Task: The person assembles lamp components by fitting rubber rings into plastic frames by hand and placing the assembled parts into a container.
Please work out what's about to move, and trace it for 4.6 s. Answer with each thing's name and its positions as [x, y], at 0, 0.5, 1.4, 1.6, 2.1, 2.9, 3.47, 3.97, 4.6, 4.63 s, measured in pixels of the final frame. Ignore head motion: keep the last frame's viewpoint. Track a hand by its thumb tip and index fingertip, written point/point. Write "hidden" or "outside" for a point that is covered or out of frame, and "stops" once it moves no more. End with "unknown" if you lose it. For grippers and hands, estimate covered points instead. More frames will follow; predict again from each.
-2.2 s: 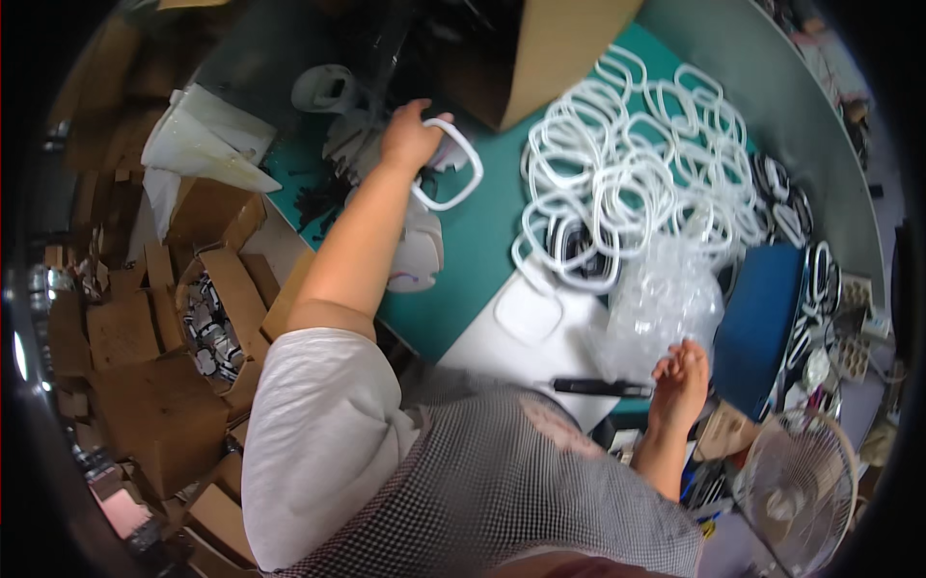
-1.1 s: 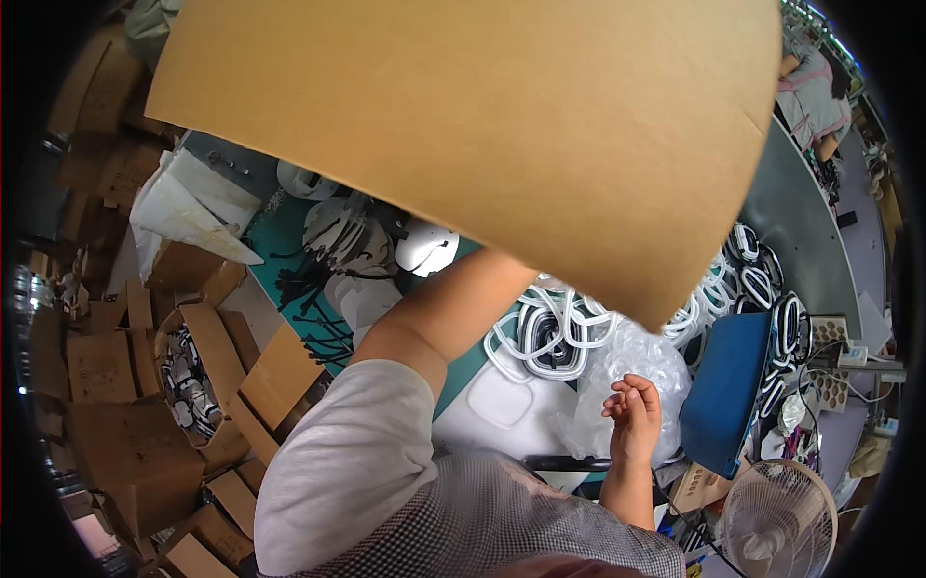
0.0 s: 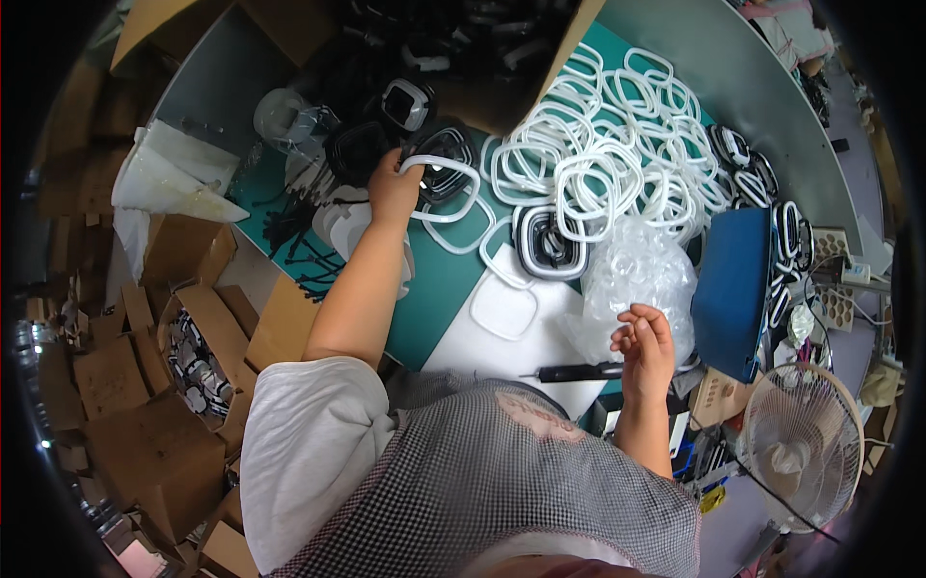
white rubber ring: [438, 189] [513, 344] [588, 434] [594, 432] [585, 428] [604, 402] [624, 394] [635, 361] [713, 183] [712, 178]
black plastic lamp frame: [440, 162] [560, 317] [605, 415] [608, 422] [595, 421] [607, 399] [625, 392] [635, 361] [713, 184] [712, 180]
left hand: [419, 160]/[411, 153] [513, 295]/[515, 284] [598, 417]/[605, 396] [611, 412]/[618, 388] [617, 395]/[604, 380] [585, 385]/[579, 363] [593, 421]/[588, 410] [601, 400]/[597, 386] [566, 257]/[566, 252] [564, 249]/[563, 239]
right hand: [640, 319]/[634, 308] [627, 342]/[625, 307] [643, 439]/[628, 379] [646, 448]/[629, 391] [626, 434]/[616, 398] [648, 401]/[637, 385] [670, 396]/[657, 381] [673, 373]/[662, 358] [707, 208]/[714, 222] [704, 206]/[713, 221]

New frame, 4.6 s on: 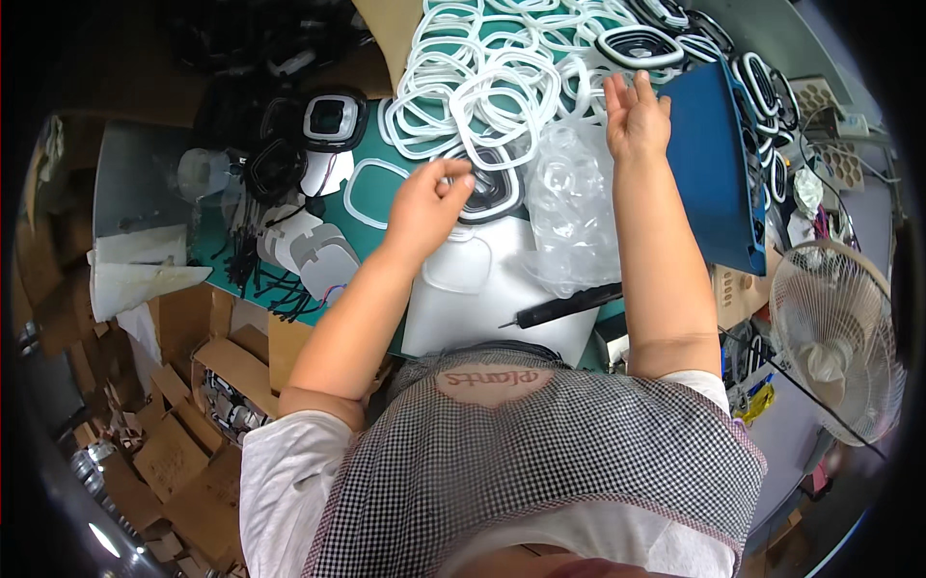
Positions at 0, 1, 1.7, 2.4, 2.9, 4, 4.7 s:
white rubber ring: hidden [343, 169] [363, 327] [460, 389] [518, 361] [521, 323] [578, 334]
black plastic lamp frame: [333, 118] [331, 114] [447, 250] [535, 339] [550, 316] [549, 334] [571, 312]
left hand: [475, 186]/[475, 174] [346, 126]/[326, 121] [390, 225]/[444, 210] [511, 333]/[509, 302] [507, 326]/[496, 281] [469, 277]/[474, 267] [531, 334]/[542, 319]
right hand: [637, 79]/[661, 94] [579, 176]/[570, 166] [541, 235]/[507, 193] [579, 314]/[619, 241] [584, 303]/[576, 268] [613, 337]/[592, 286] [622, 312]/[615, 271]

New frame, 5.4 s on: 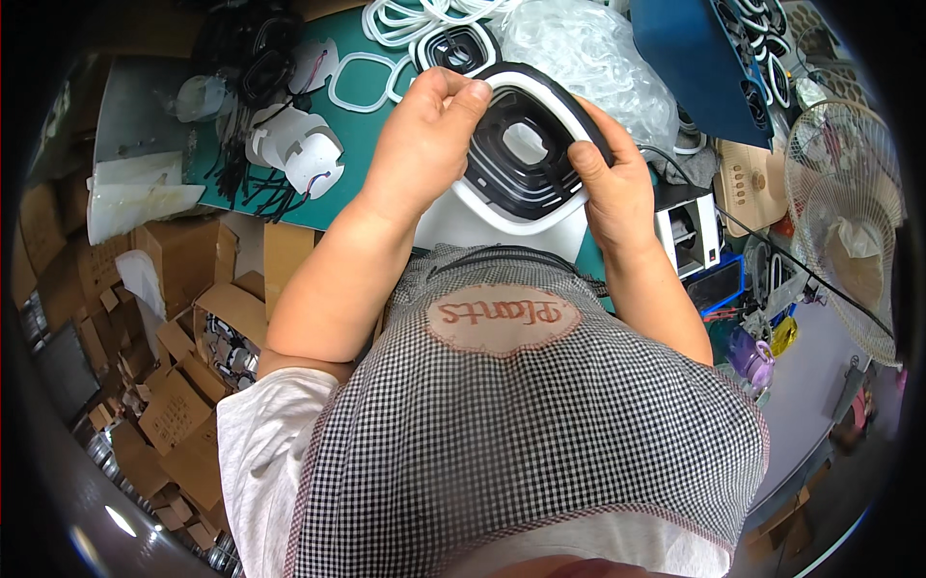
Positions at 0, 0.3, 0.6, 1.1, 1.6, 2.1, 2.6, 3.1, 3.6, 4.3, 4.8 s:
white rubber ring: [522, 153] [527, 149] [520, 167] [547, 141] [540, 93] outside outside outside outside outside hidden
black plastic lamp frame: [531, 142] [536, 136] [527, 156] [547, 138] [540, 95] outside outside outside outside outside hidden
white rubber ring: hidden hidden hidden hidden hidden hidden hidden [426, 3] [419, 122] [395, 118] [398, 117]
black lamp frame with white ring: [456, 49] [456, 49] [456, 49] [456, 49] [456, 49] [456, 49] [456, 49] [456, 49] [456, 49] [439, 27] outside
left hand: [482, 86]/[481, 100] [493, 92]/[470, 97] [516, 100]/[503, 89] [506, 151]/[511, 153] [541, 154]/[549, 156] [480, 65]/[489, 68] [438, 28]/[427, 15] [390, 15]/[397, 3] [412, 80]/[398, 82] [422, 42]/[422, 39] [418, 44]/[420, 47]
right hand: [585, 131]/[563, 100] [570, 134]/[570, 101] [570, 134]/[568, 109] [600, 107]/[592, 92] [597, 75]/[591, 64] outside outside outside [474, 35]/[472, 25] [474, 35]/[486, 21] outside

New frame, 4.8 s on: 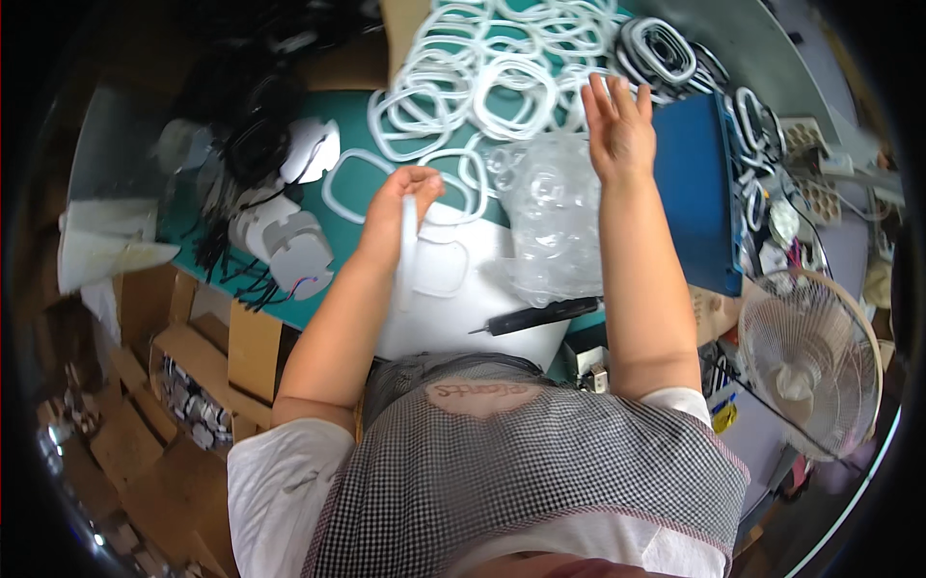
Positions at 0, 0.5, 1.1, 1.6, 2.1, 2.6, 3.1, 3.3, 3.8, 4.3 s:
white rubber ring: [407, 257] [340, 236] [290, 190] [397, 321] [451, 283] [493, 248] [505, 256] [519, 253] [495, 301] [535, 263]
black plastic lamp frame: [256, 149] [256, 149] [256, 143] [475, 251] [507, 273] [521, 282] [529, 280] [542, 274] [505, 312] [535, 272]
black lamp frame with white ring: [658, 52] [636, 41] [636, 41] hidden hidden hidden hidden hidden hidden hidden
left hand: [440, 179]/[437, 175] [338, 182]/[326, 175] [294, 164]/[283, 135] [452, 295]/[463, 288] [444, 241]/[438, 227] [428, 255]/[451, 264] [444, 280]/[462, 278] [468, 283]/[477, 279] [512, 285]/[502, 262] [494, 297]/[489, 265]
right hand: [622, 85]/[644, 91] [534, 183]/[531, 164] [539, 199]/[534, 184] [538, 214]/[512, 200] [556, 262]/[538, 235] [574, 297]/[557, 253] [574, 313]/[560, 257] [570, 294]/[572, 252] [539, 326]/[538, 287] [581, 290]/[572, 271]

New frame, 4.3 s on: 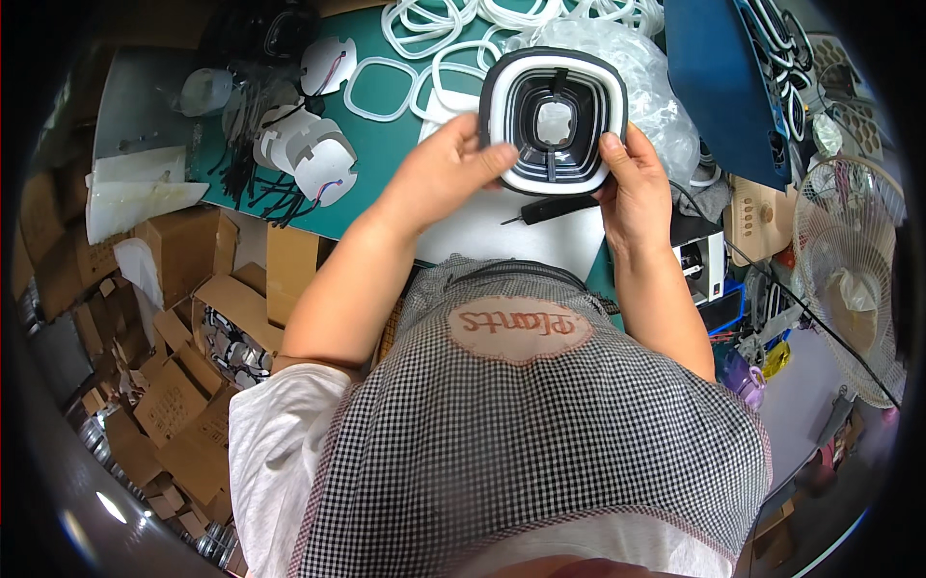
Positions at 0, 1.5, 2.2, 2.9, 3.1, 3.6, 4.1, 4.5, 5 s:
white rubber ring: [556, 124] outside outside outside outside outside outside hidden hidden
black plastic lamp frame: [553, 121] outside outside outside outside outside outside hidden hidden
black plastic lamp frame: [287, 35] [287, 35] [283, 28] [383, 14] [471, 57] [546, 129] [566, 125] [529, 130] [538, 141]
white rubber ring: [380, 88] [380, 88] [380, 88] [380, 88] [380, 88] [380, 88] [379, 104] [445, 120] [506, 151]
left hand: [505, 135]/[501, 116] [466, 87]/[475, 92] [322, 24]/[291, 24] [334, 26]/[367, 16] [461, 85]/[461, 69] [429, 107]/[412, 71] [400, 128]/[391, 118] [369, 80]/[388, 86] [434, 88]/[451, 101]
right hand: [605, 134]/[593, 119] outside outside [514, 16]/[510, 12] [532, 51]/[514, 54] [594, 125]/[575, 107] [620, 120]/[599, 103] [603, 118]/[564, 104] [631, 133]/[572, 108]

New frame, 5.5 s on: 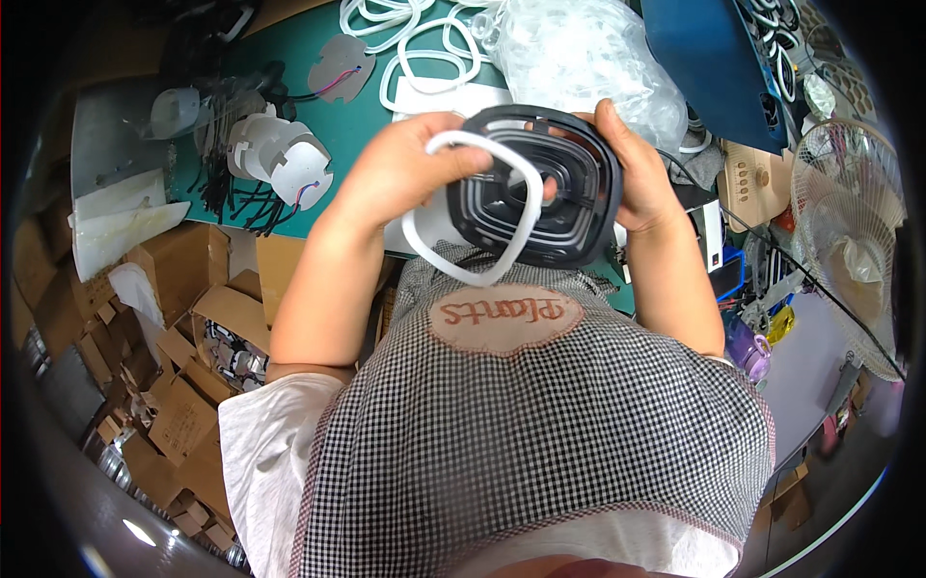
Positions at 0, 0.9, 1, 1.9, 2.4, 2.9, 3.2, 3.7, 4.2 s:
black plastic lamp frame: [534, 188] [533, 120] [533, 121] [506, 134] [497, 215] [498, 197] [519, 150] [540, 118] [490, 70]
white rubber ring: [473, 208] [498, 132] [501, 131] [512, 139] [509, 213] [507, 194] [526, 146] [544, 115] [495, 70]
left hand: [479, 149]/[466, 129] [416, 62]/[440, 77] [423, 61]/[444, 76] [462, 85]/[458, 94] [527, 149]/[503, 141] [473, 170]/[464, 163] [503, 193]/[501, 192] [519, 180]/[513, 183] [479, 134]/[485, 140]
right hand: [613, 96]/[545, 116] [618, 89]/[561, 72] [616, 91]/[559, 73] [565, 116]/[547, 93] [547, 162]/[532, 154] [557, 141]/[538, 140] [587, 98]/[568, 104] [609, 92]/[584, 82] [544, 88]/[538, 70]

